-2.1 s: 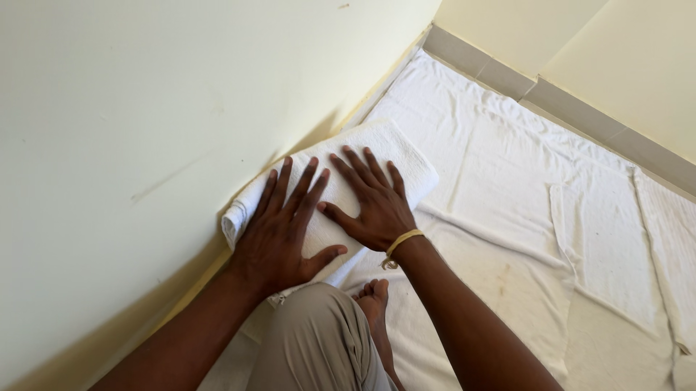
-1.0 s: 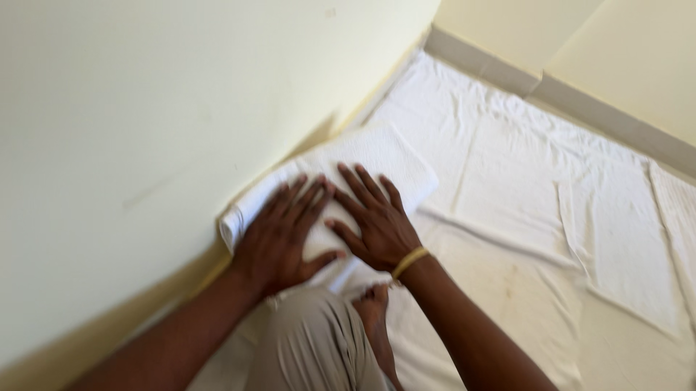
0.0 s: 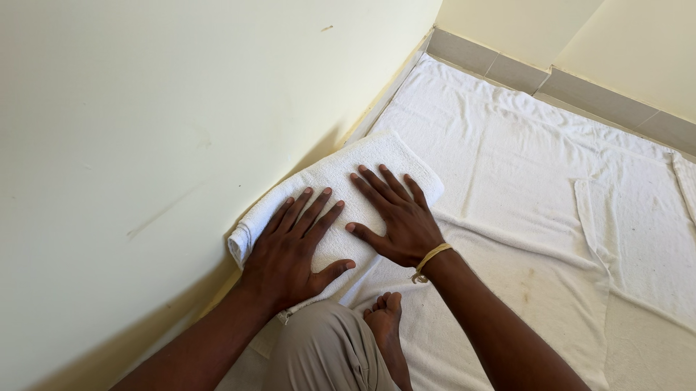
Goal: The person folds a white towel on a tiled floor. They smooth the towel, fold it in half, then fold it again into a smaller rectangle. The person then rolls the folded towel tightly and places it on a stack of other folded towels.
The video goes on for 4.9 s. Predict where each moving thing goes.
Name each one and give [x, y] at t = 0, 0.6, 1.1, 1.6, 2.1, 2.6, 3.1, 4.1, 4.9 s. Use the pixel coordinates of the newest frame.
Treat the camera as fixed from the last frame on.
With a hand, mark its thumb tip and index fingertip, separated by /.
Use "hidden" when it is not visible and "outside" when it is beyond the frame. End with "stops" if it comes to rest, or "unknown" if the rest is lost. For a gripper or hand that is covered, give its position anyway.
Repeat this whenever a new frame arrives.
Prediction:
left hand: [352, 263]/[336, 202] [354, 265]/[338, 202] [302, 286]/[274, 232] [348, 346]/[329, 308] [368, 277]/[337, 184] [413, 291]/[403, 209] [507, 377]/[529, 304] [521, 368]/[536, 300] [403, 317]/[410, 233]
right hand: [346, 227]/[353, 175] [405, 191]/[418, 164] [417, 263]/[432, 228] [424, 238]/[414, 233] [396, 255]/[425, 200] [535, 315]/[564, 265] [634, 383]/[644, 356] [565, 362]/[585, 337] [478, 273]/[507, 228]

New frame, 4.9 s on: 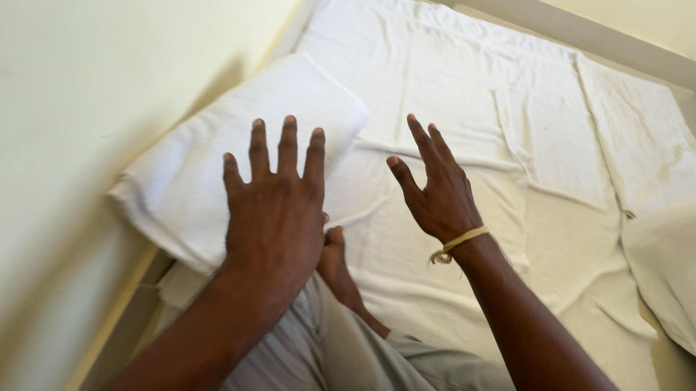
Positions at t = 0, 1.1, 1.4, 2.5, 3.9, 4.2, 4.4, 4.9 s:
white terry towel: [239, 157] [239, 157] [255, 156] [255, 160] [267, 168] [357, 180] [416, 195] [520, 194]
left hand: [322, 213]/[314, 128] [285, 221]/[216, 137] [266, 208]/[233, 139] [195, 258]/[158, 190] [192, 220]/[117, 186] [254, 211]/[201, 143] [324, 208]/[284, 116] [445, 162]/[417, 90]
right hand: [389, 161]/[413, 115] [308, 178]/[251, 103] [315, 152]/[263, 84] [324, 140]/[318, 79] [352, 130]/[364, 82] [451, 158]/[484, 115] [515, 188]/[555, 150] [675, 236]/outside

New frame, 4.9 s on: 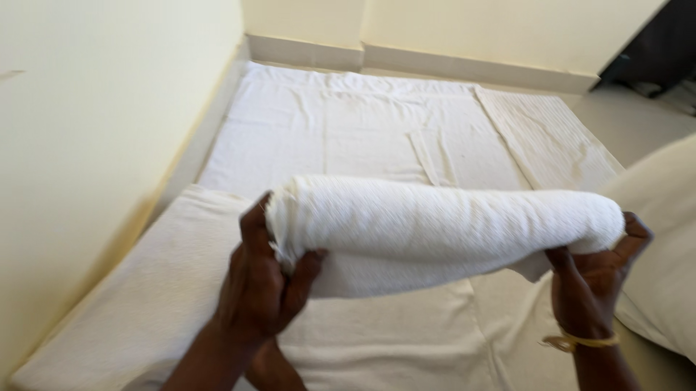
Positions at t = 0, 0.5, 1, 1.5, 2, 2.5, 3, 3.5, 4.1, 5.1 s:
white terry towel: [440, 228] [422, 240] [407, 246] [407, 245] [399, 273] [403, 269] [401, 262] [398, 240] [391, 233] [391, 241]
left hand: [318, 249]/[272, 196] [344, 217]/[330, 227] [357, 238]/[327, 237] [346, 236]/[318, 215] [348, 271]/[323, 237] [343, 301]/[349, 259] [340, 271]/[338, 263] [334, 195]/[339, 190] [334, 172]/[336, 167] [357, 309]/[348, 277]
right hand: [553, 241]/[618, 215] [509, 227]/[522, 223] [474, 252]/[495, 229] [487, 246]/[501, 231] [462, 278]/[480, 260] [469, 285]/[483, 266] [476, 257]/[475, 255] [481, 192]/[477, 196] [433, 198]/[442, 190] [417, 265]/[420, 231]

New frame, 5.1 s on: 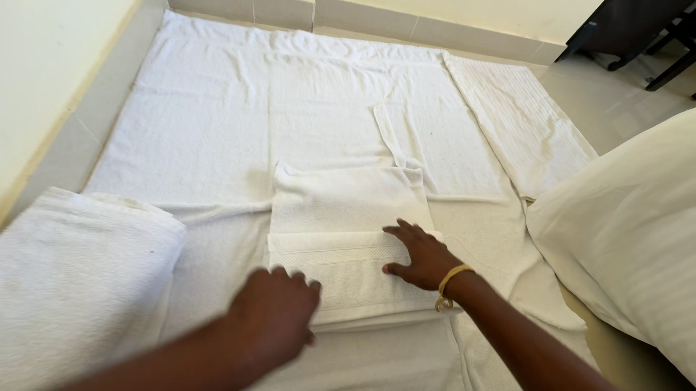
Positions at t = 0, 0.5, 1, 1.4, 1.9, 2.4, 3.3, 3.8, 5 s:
white terry towel: [353, 245] [356, 245] [355, 245] [358, 249] [382, 272] [394, 333] [375, 358] [379, 374] [367, 311]
left hand: [310, 348]/[300, 302] [337, 341]/[341, 285] [321, 327]/[332, 295] [298, 322]/[327, 285] [294, 306]/[327, 280] outside outside outside outside
right hand: [384, 272]/[387, 229] [430, 282]/[448, 246] [419, 293]/[442, 251] [428, 332]/[435, 256] [476, 343]/[474, 265] outside/[521, 355] outside outside [469, 244]/[463, 223]

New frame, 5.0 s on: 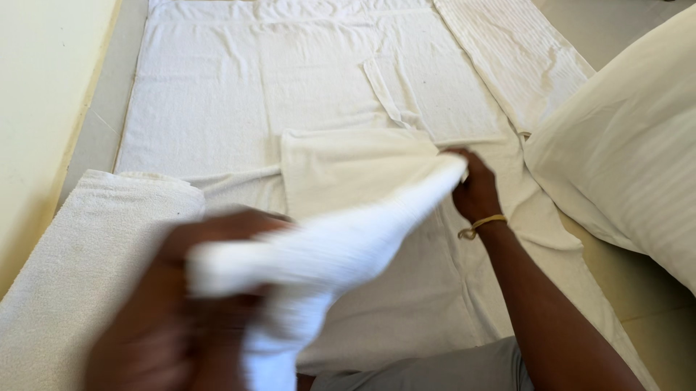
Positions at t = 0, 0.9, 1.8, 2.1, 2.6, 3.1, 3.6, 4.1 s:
white terry towel: [353, 223] [322, 181] [333, 194] [334, 189] [409, 156] [408, 204] [397, 169] [388, 210]
left hand: [311, 267]/[330, 251] [20, 109]/[61, 98] [116, 132]/[110, 146] [90, 134]/[124, 139] [206, 159]/[190, 119] [189, 182]/[184, 135] [162, 185]/[163, 154] [232, 171]/[231, 139]
right hand: [454, 171]/[446, 153] [561, 190]/[572, 175] [571, 163]/[566, 172] [627, 147]/[619, 152] [667, 153]/outside [598, 165]/outside [605, 164]/outside [509, 146]/[590, 135]

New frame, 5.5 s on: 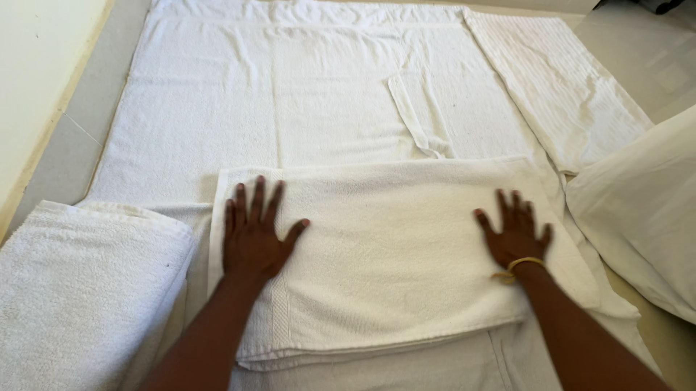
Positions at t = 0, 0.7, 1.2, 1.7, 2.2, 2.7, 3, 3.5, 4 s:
white terry towel: [391, 255] [394, 272] [394, 272] [394, 272] [394, 272] [399, 273] [396, 271] [395, 262] [396, 260]
left hand: [309, 221]/[280, 178] [332, 379]/[324, 301] [341, 366]/[335, 290] [321, 359]/[321, 262] [304, 346]/[307, 336] [315, 355]/[305, 346] [334, 359]/[321, 338] [336, 307]/[321, 299] [327, 272]/[310, 275]
right hand: [474, 213]/[498, 189] [332, 331]/[324, 286] [426, 304]/[436, 255] [371, 354]/[357, 306] [386, 357]/[379, 336] [390, 367]/[384, 339] [398, 365]/[395, 344] [434, 321]/[418, 304] [506, 275]/[507, 256]

